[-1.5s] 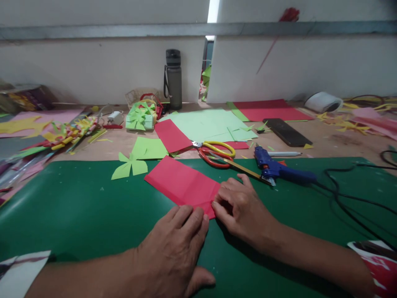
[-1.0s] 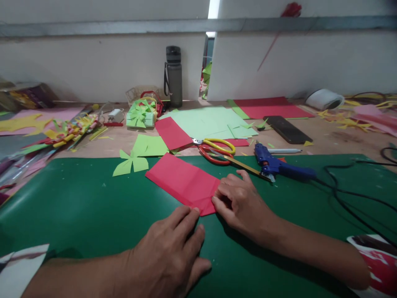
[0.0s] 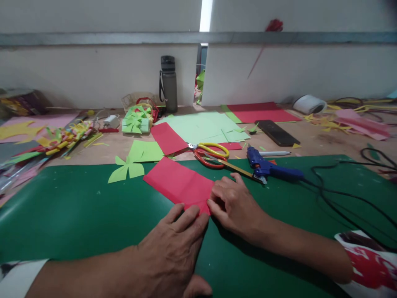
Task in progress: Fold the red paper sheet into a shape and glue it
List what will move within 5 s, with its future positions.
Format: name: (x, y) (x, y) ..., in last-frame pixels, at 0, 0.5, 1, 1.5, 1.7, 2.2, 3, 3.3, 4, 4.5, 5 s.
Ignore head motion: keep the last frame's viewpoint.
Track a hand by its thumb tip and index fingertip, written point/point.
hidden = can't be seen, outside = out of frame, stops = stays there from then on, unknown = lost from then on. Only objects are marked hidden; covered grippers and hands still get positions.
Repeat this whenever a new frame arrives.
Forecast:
creased red paper sheet: (182, 187) (183, 187) (186, 186) (186, 187) (185, 186) (185, 186) (187, 187) (187, 187) (187, 186) stops
left hand: (216, 294)/(206, 227) (216, 297)/(210, 231) (216, 289)/(212, 235) (220, 278)/(211, 240) (217, 272)/(211, 241) (214, 279)/(209, 241) (213, 280)/(215, 230) (215, 278)/(215, 232) (213, 271)/(210, 234) (213, 266)/(213, 236) (180, 207)/(189, 196)
right hand: (213, 197)/(219, 206) (220, 214)/(209, 215) (243, 213)/(229, 210) (212, 212)/(218, 213) (209, 214)/(220, 213) (211, 214)/(220, 214) (235, 206)/(242, 209) (223, 204)/(224, 209) (211, 194)/(219, 192) (226, 222)/(224, 223) (233, 189)/(223, 182)

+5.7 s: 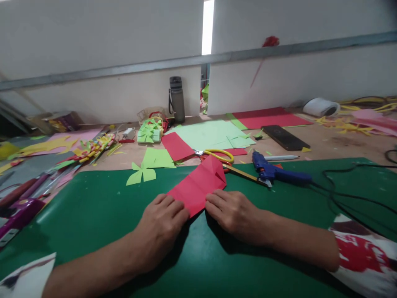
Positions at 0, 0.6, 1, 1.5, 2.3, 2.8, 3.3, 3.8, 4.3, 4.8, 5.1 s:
left hand: (187, 217)/(188, 221) (183, 232)/(191, 231) (187, 213)/(187, 221) (187, 206)/(185, 217) (187, 205)/(184, 215) (186, 206)/(182, 215) (188, 213)/(189, 220) (194, 258)/(201, 221) (176, 247)/(180, 226) (184, 254)/(188, 226) (189, 250)/(192, 230)
right hand: (212, 208)/(212, 213) (204, 225)/(200, 232) (209, 224)/(204, 230) (209, 221)/(206, 227) (204, 230)/(197, 220) (203, 230)/(197, 222) (202, 231)/(197, 223) (202, 233)/(200, 224) (202, 234)/(201, 226) (203, 238)/(203, 229) (209, 240)/(206, 230)

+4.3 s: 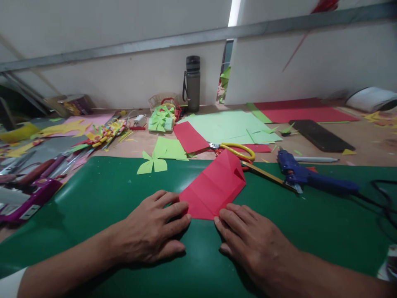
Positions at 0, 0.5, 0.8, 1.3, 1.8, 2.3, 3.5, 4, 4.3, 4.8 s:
creased red paper sheet: (212, 187) (214, 188) (214, 188) (205, 186) (202, 187) (204, 187) (216, 192) (211, 193) (209, 185) (224, 164)
left hand: (188, 248)/(192, 224) (196, 257)/(201, 227) (202, 253)/(205, 231) (213, 267)/(211, 233) (206, 253)/(204, 243) (204, 252)/(207, 235) (191, 216)/(198, 214) (192, 217)/(190, 226) (178, 222)/(186, 222) (172, 146)/(172, 136)
right hand: (218, 239)/(215, 228) (217, 241)/(216, 230) (223, 245)/(220, 233) (219, 217)/(224, 227) (210, 221)/(225, 222) (223, 216)/(240, 219) (231, 207)/(226, 207) (247, 191)/(237, 183) (246, 169)/(235, 153) (242, 159)/(242, 167)

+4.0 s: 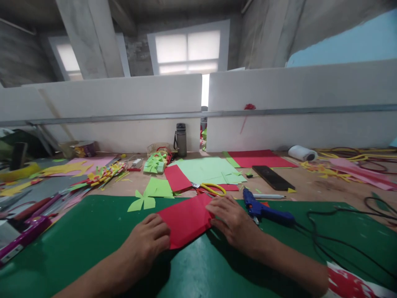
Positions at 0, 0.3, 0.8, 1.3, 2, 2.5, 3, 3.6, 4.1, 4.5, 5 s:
creased red paper sheet: (186, 221) (184, 213) (195, 196) (192, 207) (192, 212) (205, 217) (199, 218) (198, 210) (198, 221) (196, 234) (207, 234)
left hand: (169, 241)/(168, 253) (158, 242)/(165, 246) (160, 182)/(160, 176) (188, 190)/(195, 194) (187, 192)/(195, 194) (185, 197)/(180, 191) (195, 208)/(195, 215) (176, 200)/(172, 209) (174, 201)/(177, 208) (172, 203)/(172, 205) (174, 222)/(186, 225)
right hand: (212, 219)/(205, 213) (210, 200)/(202, 188) (206, 193)/(207, 199) (208, 190)/(206, 200) (201, 203)/(202, 206) (201, 202)/(201, 207) (199, 210)/(201, 215) (215, 195)/(226, 206) (214, 197)/(218, 207) (210, 208)/(215, 219) (211, 198)/(210, 208)

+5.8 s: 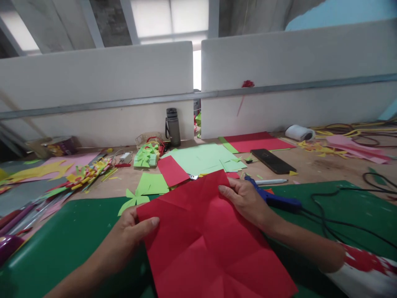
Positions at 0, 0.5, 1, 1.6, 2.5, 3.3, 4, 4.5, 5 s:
creased red paper sheet: (206, 240) (207, 239) (214, 260) (199, 272) (192, 269) (197, 264) (203, 257) (197, 268) (197, 265)
blue hot glue gun: (269, 198) (269, 198) (269, 198) (269, 198) (269, 198) (269, 198) (263, 194) (238, 192) (224, 208)
left hand: (165, 214)/(165, 217) (179, 244)/(172, 249) unknown
right hand: (218, 184)/(216, 193) (218, 178)/(228, 188) (204, 196)/(213, 201) (204, 228)/(195, 216) outside/(166, 284) (203, 293)/(198, 271) (274, 200)/(258, 184) (236, 213)/(240, 217) (224, 226)/(225, 225)

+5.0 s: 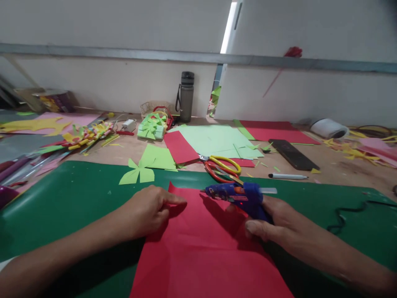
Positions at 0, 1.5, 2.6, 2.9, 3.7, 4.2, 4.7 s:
creased red paper sheet: (205, 251) (202, 250) (202, 249) (203, 250) (208, 250) (211, 256) (218, 248)
blue hot glue gun: (243, 199) (234, 196) (234, 199) (235, 194) (268, 184) (275, 188) (275, 188)
left hand: (162, 213)/(175, 223) (160, 213)/(166, 219) (160, 214)/(168, 221) (161, 213)/(169, 221) (169, 202)/(179, 175) (178, 185)/(171, 165) (183, 212)/(190, 212)
right hand: (242, 218)/(239, 215) (233, 214)/(238, 218) (234, 218)/(237, 220) (234, 211)/(237, 215) (282, 188)/(267, 171) (219, 245)/(206, 222) (205, 261)/(196, 235)

